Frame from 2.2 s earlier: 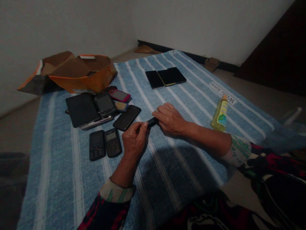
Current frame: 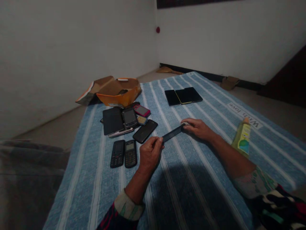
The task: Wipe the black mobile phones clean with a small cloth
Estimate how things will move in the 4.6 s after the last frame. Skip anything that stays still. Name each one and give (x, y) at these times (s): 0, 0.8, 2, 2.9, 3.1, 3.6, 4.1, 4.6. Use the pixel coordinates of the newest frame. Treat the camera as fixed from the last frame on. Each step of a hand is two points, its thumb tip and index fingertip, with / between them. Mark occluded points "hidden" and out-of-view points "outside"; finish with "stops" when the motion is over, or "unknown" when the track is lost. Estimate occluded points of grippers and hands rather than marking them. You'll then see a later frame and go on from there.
black smartphone: (172, 134) (170, 133) (161, 137) (159, 133) (162, 132) (164, 134) (163, 141) (165, 140)
small whitish cloth: (185, 124) hidden (162, 129) (170, 127) (171, 126) (171, 128) (169, 135) (169, 135)
left hand: (162, 139)/(163, 143) (163, 135)/(166, 137) (160, 135)/(162, 134) (151, 130)/(151, 131) (153, 131)/(153, 131) (157, 134)/(157, 134) (159, 136)/(162, 136) (163, 138)/(165, 138)
right hand: (184, 127)/(180, 126) (172, 126)/(167, 125) (162, 131)/(160, 134) (165, 129)/(161, 131) (167, 128)/(165, 131) (170, 131)/(173, 134) (169, 138)/(171, 138) (169, 139)/(172, 139)

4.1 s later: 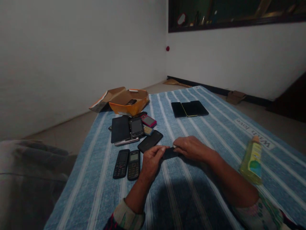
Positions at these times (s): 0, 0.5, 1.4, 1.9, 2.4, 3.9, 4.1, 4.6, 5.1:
black smartphone: (169, 153) (171, 152) (173, 152) (174, 152) (176, 151) (171, 147) stops
small whitish cloth: (175, 148) (176, 147) (179, 146) (180, 146) (186, 143) (184, 135) stops
left hand: (165, 148)/(168, 148) (169, 150)/(171, 150) (170, 150)/(172, 150) (170, 150)/(172, 150) (170, 149)/(171, 150) (161, 145)/(164, 144) stops
right hand: (174, 150)/(177, 151) (175, 152)/(177, 152) (178, 152)/(181, 151) (178, 152)/(181, 151) (183, 148)/(185, 148) (182, 139)/(182, 141) (181, 139)/(180, 141) stops

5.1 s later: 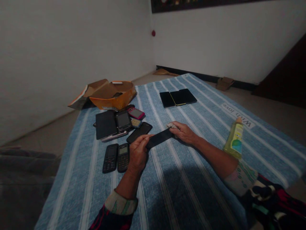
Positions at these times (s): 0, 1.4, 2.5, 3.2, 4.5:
small whitish cloth: (172, 126) (172, 126) (175, 134) stops
right hand: (170, 130)/(168, 129) (171, 125)/(169, 131) stops

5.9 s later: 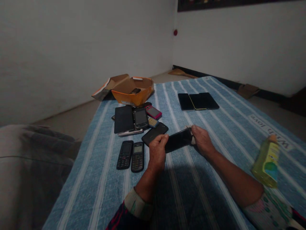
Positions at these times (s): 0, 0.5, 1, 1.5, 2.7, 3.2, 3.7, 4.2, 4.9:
black smartphone: (178, 140) (177, 139) (176, 138) (177, 135) (177, 131) (175, 131) (176, 130) (181, 130) (183, 131)
left hand: (168, 134)/(169, 140) (168, 134)/(169, 140) (167, 134)/(166, 138) (167, 132)/(167, 134) (165, 131)/(167, 130) (162, 131)/(166, 128) (164, 130)/(167, 129) (170, 132)/(170, 134) (174, 134)/(174, 136)
right hand: (192, 126)/(189, 136) (192, 125)/(189, 135) (190, 126)/(189, 135) (193, 122)/(186, 129) (190, 123)/(186, 138) (188, 146)/(182, 135) (184, 145)/(180, 134) (185, 141)/(184, 135) (186, 138)/(186, 135)

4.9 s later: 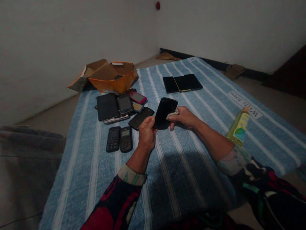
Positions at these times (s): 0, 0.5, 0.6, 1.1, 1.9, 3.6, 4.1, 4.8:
black smartphone: (165, 113) (164, 113) (164, 113) (164, 114) (165, 114) (163, 115) (162, 116) (158, 114)

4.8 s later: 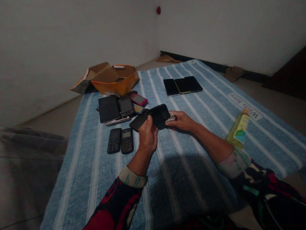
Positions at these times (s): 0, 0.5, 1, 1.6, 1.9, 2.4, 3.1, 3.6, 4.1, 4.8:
black smartphone: (159, 116) (159, 118) (162, 123) (162, 125) (165, 124) (165, 124) (162, 123) (159, 124) (157, 126) (165, 122)
small whitish cloth: (171, 119) (173, 118) (174, 121) (172, 121) (177, 120) (179, 119) (168, 115) (157, 124) (157, 121) (179, 113)
right hand: (165, 125)/(166, 121) (167, 125)/(169, 123) (176, 123)/(174, 123) (174, 123)/(173, 123) (179, 124)/(179, 123) (180, 123)/(179, 123) (172, 117)/(166, 114) (153, 131)/(154, 121) (159, 123)/(157, 122) (180, 114)/(178, 118)

